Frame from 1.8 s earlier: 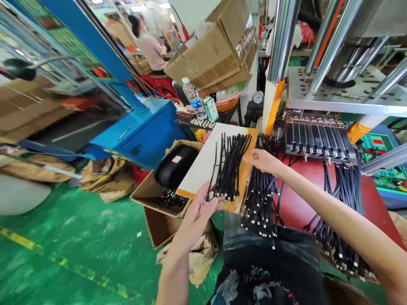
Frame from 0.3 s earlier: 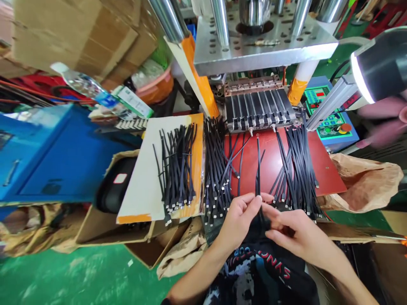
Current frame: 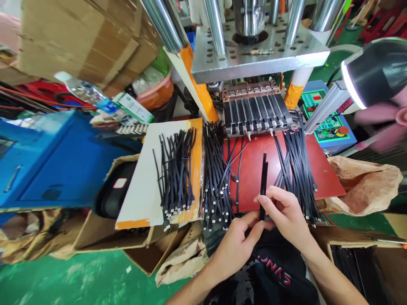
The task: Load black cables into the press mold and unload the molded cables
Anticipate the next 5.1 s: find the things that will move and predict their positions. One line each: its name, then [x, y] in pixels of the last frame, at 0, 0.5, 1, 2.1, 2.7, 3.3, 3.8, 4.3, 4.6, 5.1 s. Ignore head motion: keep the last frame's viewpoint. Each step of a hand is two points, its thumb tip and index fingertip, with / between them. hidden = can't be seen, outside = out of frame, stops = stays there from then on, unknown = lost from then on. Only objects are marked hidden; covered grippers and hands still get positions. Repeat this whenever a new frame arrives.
flat black cable: [262, 193] [257, 191] [251, 194] hidden [232, 112] [231, 111] [229, 101] [231, 107] stops
flat black cable: [265, 188] [262, 192] [260, 187] [241, 116] [238, 107] [239, 112] [237, 103] [240, 109] stops
flat black cable: hidden hidden hidden [238, 176] [238, 176] [238, 176] [238, 176] [238, 176] [239, 176] [254, 181]
left hand: [264, 217]/[268, 216] [259, 186]/[258, 191] [253, 185]/[261, 192] unknown
right hand: [260, 196]/[260, 209] [261, 205]/[251, 203] [254, 199]/[247, 198] [230, 117]/[247, 125] [227, 110]/[237, 113] [249, 120]/[240, 120] [242, 108]/[237, 104] [252, 112]/[246, 104] [290, 183]/[297, 187] [291, 179]/[294, 186]

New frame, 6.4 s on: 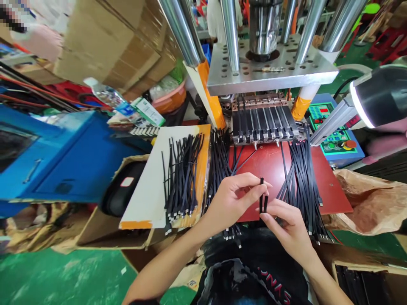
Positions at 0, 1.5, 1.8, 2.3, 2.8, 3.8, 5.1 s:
flat black cable: [261, 197] [251, 118] [252, 116] [251, 114] [250, 107] [251, 119] [251, 119]
flat black cable: [266, 203] [257, 114] [260, 113] [258, 115] [257, 112] [257, 118] [257, 118]
flat black cable: hidden hidden hidden hidden hidden [234, 167] [268, 218]
flat black cable: hidden hidden hidden hidden hidden [294, 179] [273, 190]
left hand: [267, 186]/[272, 191] [250, 146]/[257, 136] [256, 147]/[259, 132] [262, 149]/[260, 129] [256, 123]/[255, 110] [229, 178]/[225, 186] [269, 228]/[263, 243]
right hand: [262, 213]/[259, 219] [249, 113]/[257, 119] [253, 113]/[254, 115] [271, 129]/[259, 127] [260, 108]/[254, 102] [291, 189]/[298, 194] [268, 206]/[273, 217]

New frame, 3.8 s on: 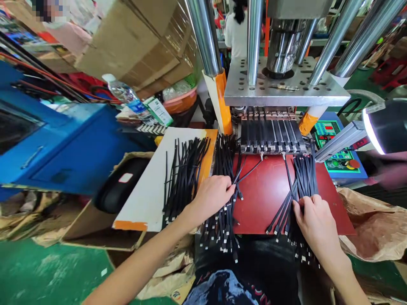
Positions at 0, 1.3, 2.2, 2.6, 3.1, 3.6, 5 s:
flat black cable: [238, 176] [277, 236] [277, 216] [273, 131] [276, 130] stops
flat black cable: [298, 195] [282, 206] [282, 217] [288, 178] [284, 126] [284, 126] [280, 129]
left hand: [232, 187]/[228, 195] [271, 246]/[263, 262] [289, 202]/[284, 212] [273, 131]/[264, 142] [272, 157]/[280, 148] [273, 153]/[279, 146] [278, 120]/[276, 118]
right hand: [294, 204]/[300, 210] [274, 223]/[277, 235] [269, 211]/[268, 221] [274, 189]/[286, 202] [274, 125]/[281, 133] [272, 124]/[282, 133] [284, 118]/[279, 115]

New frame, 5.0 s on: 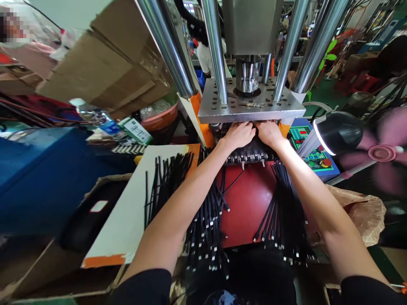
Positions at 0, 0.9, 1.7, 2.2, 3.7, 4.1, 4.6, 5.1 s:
flat black cable: hidden [231, 194] [265, 234] [268, 214] hidden [264, 141] [266, 139] [263, 134]
flat black cable: hidden [295, 215] [272, 214] [272, 210] [281, 153] [269, 137] [273, 139] [269, 137]
left hand: [255, 132]/[254, 130] [230, 198]/[226, 207] [263, 249]/[258, 262] [275, 221]/[272, 212] unknown
right hand: [261, 129]/[256, 127] [294, 211]/[297, 222] [263, 227]/[262, 235] [263, 229]/[264, 243] [277, 154]/[286, 162] [264, 136]/[271, 142] [277, 139]/[270, 135] [270, 131]/[264, 125]

